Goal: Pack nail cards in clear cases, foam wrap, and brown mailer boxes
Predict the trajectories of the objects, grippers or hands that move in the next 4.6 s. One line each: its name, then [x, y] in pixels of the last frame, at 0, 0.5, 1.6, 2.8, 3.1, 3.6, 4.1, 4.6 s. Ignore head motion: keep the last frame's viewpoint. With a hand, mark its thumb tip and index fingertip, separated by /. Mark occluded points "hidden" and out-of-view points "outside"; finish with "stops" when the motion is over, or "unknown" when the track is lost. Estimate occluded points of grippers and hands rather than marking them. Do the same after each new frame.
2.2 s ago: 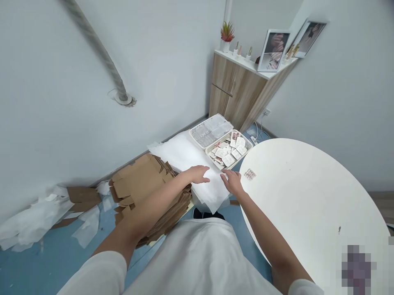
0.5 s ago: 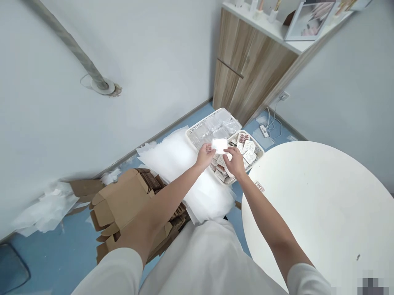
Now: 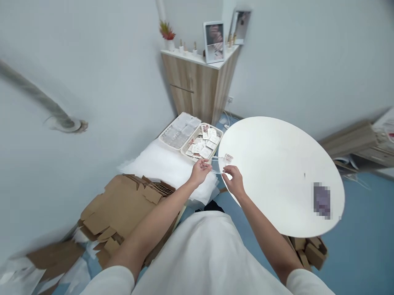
clear hinged plastic case: [218, 166] [260, 190] [294, 186] [288, 188] [288, 189] [288, 191] [291, 189] [282, 194]
left hand: [213, 167]/[209, 162] [254, 190]/[247, 183] [289, 191]/[287, 189] [279, 198]/[281, 179] [279, 197]/[281, 179] [279, 200]/[281, 181] [284, 199]/[281, 180] [270, 198]/[269, 192]
right hand: [224, 174]/[223, 169] [266, 202]/[266, 195] [294, 194]/[290, 188] [290, 198]/[293, 186] [286, 201]/[290, 185] [285, 202]/[290, 188] [289, 200]/[291, 187] [290, 195]/[285, 190]

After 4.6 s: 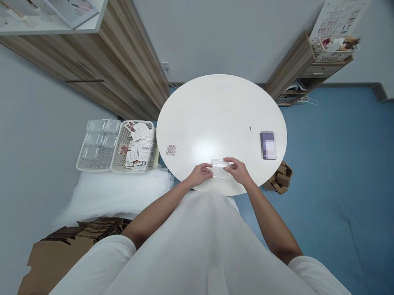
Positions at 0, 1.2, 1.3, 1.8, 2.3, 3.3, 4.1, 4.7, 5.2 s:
clear hinged plastic case: [219, 169] [218, 160] [218, 160] [218, 159] [218, 156] stops
left hand: [213, 176]/[213, 168] [213, 171]/[211, 163] [213, 170]/[211, 164] [213, 169]/[210, 162] [216, 169]/[211, 163] [204, 172]/[202, 166] [167, 157]/[166, 146] [167, 157]/[170, 146] [166, 157]/[169, 147]
right hand: [226, 167]/[224, 161] [222, 173]/[226, 162] [221, 174]/[225, 162] [221, 173]/[227, 161] [222, 171]/[224, 163] [224, 170]/[230, 161] [178, 158]/[179, 149] stops

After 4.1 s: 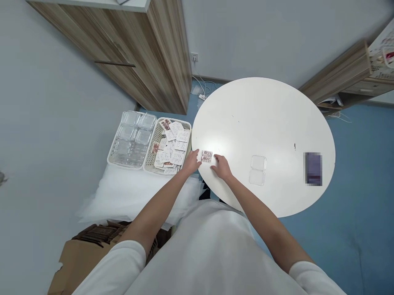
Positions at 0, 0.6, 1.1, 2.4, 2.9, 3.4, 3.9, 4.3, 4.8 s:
card of press-on nails: [206, 157] [207, 157] [207, 157] [251, 179] [263, 187] [260, 180] [259, 178] stops
left hand: [200, 163]/[200, 150] [201, 163]/[204, 151] [200, 162]/[203, 152] [242, 185]/[245, 170] [256, 193]/[258, 178] [252, 187]/[254, 173] [251, 184]/[253, 171] stops
right hand: [213, 166]/[214, 156] [211, 164]/[212, 152] [211, 164]/[212, 153] [252, 187]/[256, 171] [265, 193]/[267, 178] [262, 189]/[264, 175] [262, 186]/[264, 172] stops

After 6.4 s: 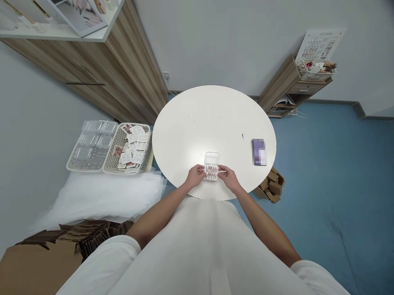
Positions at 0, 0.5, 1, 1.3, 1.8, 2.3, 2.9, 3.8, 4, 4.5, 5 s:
clear hinged plastic case: [211, 167] [213, 168] [216, 168] [217, 169] [219, 171] [225, 171] [221, 172] [165, 152] [162, 151] [161, 147] [162, 147]
card of press-on nails: [211, 172] [213, 174] [215, 176] [217, 176] [220, 171] [226, 171] [222, 172] [161, 151] [158, 149] [157, 145] [158, 145]
left hand: [205, 174]/[205, 170] [206, 172]/[206, 171] [209, 174]/[210, 171] [209, 172]/[212, 171] [211, 169]/[215, 168] [221, 176]/[221, 177] [218, 178]/[217, 180] [165, 158]/[162, 152] [163, 156]/[159, 151] [162, 155]/[159, 148] [161, 155]/[159, 147]
right hand: [219, 174]/[218, 166] [222, 170]/[220, 167] [224, 166]/[223, 160] [227, 165]/[224, 162] [228, 173]/[225, 167] [232, 175]/[231, 169] [227, 175]/[228, 168] [168, 157]/[172, 149] [165, 156]/[168, 150] [164, 152]/[167, 147] [166, 153]/[170, 145]

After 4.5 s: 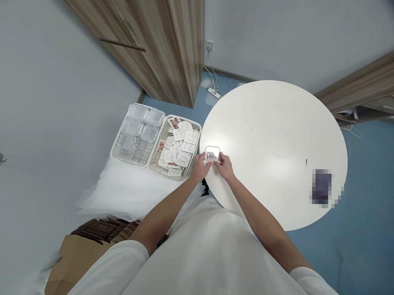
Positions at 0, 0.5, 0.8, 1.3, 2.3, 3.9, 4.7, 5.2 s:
white foam wrap sheet: hidden hidden hidden hidden [138, 195] [158, 199] [243, 197] [264, 196]
left hand: [211, 162]/[205, 152] [210, 163]/[207, 152] [210, 163]/[207, 152] [209, 170]/[202, 158] [165, 198]/[160, 193] [163, 198]/[170, 190] [229, 197]/[225, 179] [247, 189]/[242, 179]
right hand: [215, 162]/[216, 155] [216, 163]/[220, 152] [215, 163]/[220, 152] [217, 167]/[222, 154] [171, 200]/[165, 192] [185, 196]/[188, 185] [268, 195]/[276, 190] [286, 200]/[282, 197]

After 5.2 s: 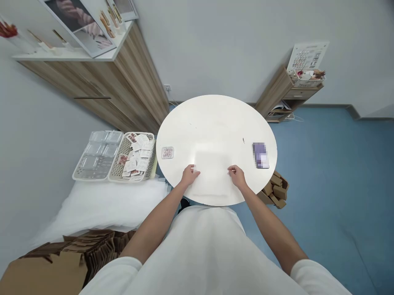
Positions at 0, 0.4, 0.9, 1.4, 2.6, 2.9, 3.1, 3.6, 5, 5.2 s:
clear hinged plastic case: [167, 152] [167, 152] [167, 152] [167, 152] [175, 156] [195, 159] [208, 165] [215, 177] [214, 182] [214, 183]
card of press-on nails: [167, 152] [167, 152] [167, 152] [167, 152] [189, 158] [195, 159] [208, 165] [216, 176] hidden hidden
white foam wrap sheet: [212, 173] [214, 167] [213, 163] [213, 163] [213, 163] [213, 163] [213, 163] [213, 163] [213, 167] [213, 166]
left hand: [200, 173]/[196, 167] [202, 173]/[198, 165] [209, 178]/[208, 168] [207, 178]/[205, 166] [173, 167]/[172, 157] [190, 171]/[190, 160] [202, 176]/[204, 165] [209, 187]/[211, 178] [208, 186]/[213, 183] [209, 187]/[212, 182]
right hand: [230, 170]/[229, 170] [227, 175]/[226, 165] [222, 180]/[223, 169] [222, 179]/[224, 169] [178, 167]/[181, 156] [199, 172]/[200, 161] [213, 177]/[213, 167] [224, 188]/[219, 179] [219, 189]/[214, 183] [220, 188]/[216, 183]

